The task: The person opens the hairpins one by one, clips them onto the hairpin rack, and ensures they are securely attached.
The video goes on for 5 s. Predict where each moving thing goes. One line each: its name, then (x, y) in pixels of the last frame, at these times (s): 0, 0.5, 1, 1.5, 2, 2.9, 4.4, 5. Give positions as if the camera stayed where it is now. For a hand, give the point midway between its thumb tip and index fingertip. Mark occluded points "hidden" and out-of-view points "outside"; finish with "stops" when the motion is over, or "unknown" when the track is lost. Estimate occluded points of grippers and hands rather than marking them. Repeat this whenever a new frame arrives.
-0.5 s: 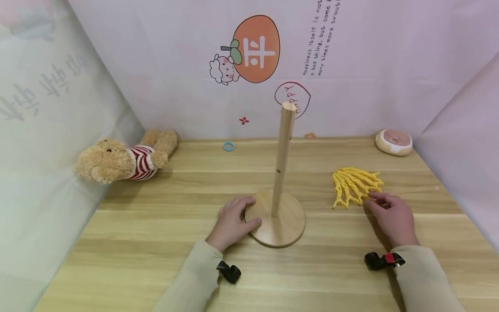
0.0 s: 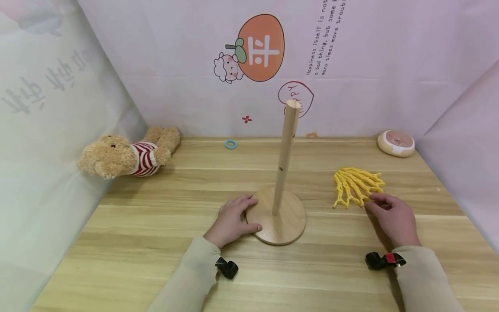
yellow hair clip: (356, 185) (359, 189) (362, 191) (362, 188) (332, 192) (299, 213) (282, 214) (282, 214)
right hand: (372, 199) (375, 203) (378, 202) (376, 201) (351, 207) (321, 223) (300, 218) (300, 218)

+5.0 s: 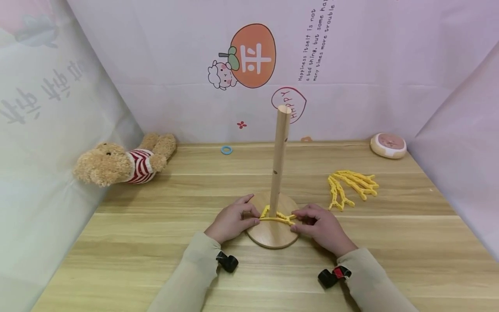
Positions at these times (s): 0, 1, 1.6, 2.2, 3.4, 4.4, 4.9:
left hand: (264, 222) (264, 221) (263, 210) unknown
right hand: (295, 222) (297, 222) (311, 213) (333, 202) (353, 198) (348, 205) (360, 199)

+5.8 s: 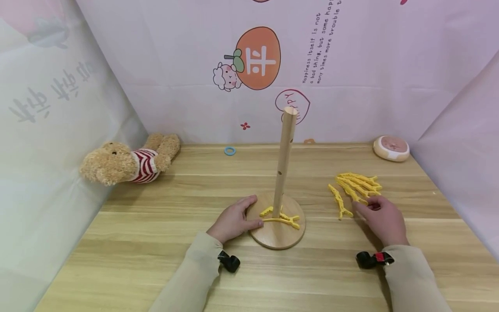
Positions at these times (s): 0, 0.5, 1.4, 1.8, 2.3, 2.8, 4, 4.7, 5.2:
yellow hair clip: (351, 192) (343, 188) (317, 194) (309, 197) (301, 204) (298, 210) (289, 208) (282, 211) (282, 211)
right hand: (364, 203) (357, 203) (335, 210) (328, 214) (324, 219) (322, 221) (313, 214) (302, 216) (304, 215)

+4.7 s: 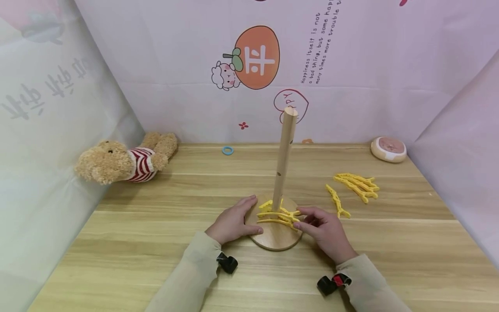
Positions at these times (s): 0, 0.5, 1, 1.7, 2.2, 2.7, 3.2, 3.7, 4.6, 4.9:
yellow hair clip: (336, 199) (336, 199) (336, 199) (340, 195) (342, 197) (343, 198) (343, 199) (341, 195) (316, 199) (312, 201)
right hand: (300, 217) (301, 216) (311, 212) (336, 204) (358, 200) (362, 204) (360, 209) (361, 202) (338, 207) (333, 208)

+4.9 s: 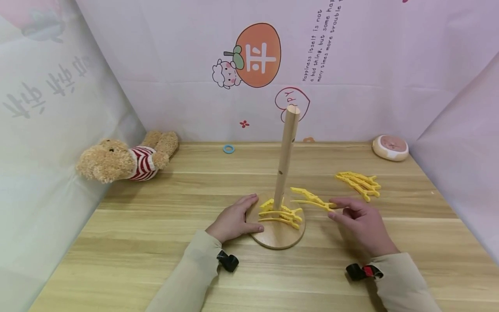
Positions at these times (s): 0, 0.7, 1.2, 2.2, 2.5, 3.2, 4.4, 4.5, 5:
yellow hair clip: (313, 199) (296, 205) (290, 204) (283, 204) stops
right hand: (335, 207) (318, 214) (313, 212) (306, 211) (305, 210) (306, 209) (330, 202) (333, 200) (355, 194)

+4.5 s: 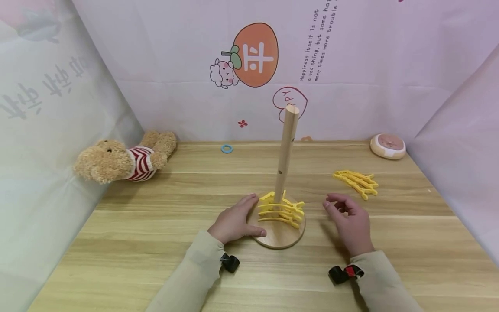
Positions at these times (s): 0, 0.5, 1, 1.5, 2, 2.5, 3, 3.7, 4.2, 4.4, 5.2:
yellow hair clip: (353, 183) (353, 183) (353, 184) (350, 185) (350, 186) (352, 189) (349, 190) (326, 188) (313, 191) (308, 193) (296, 193)
right hand: (331, 199) (353, 193) (368, 190) (366, 192) (361, 195) (362, 194) (367, 200) (345, 198) (334, 202) (331, 205) (318, 203)

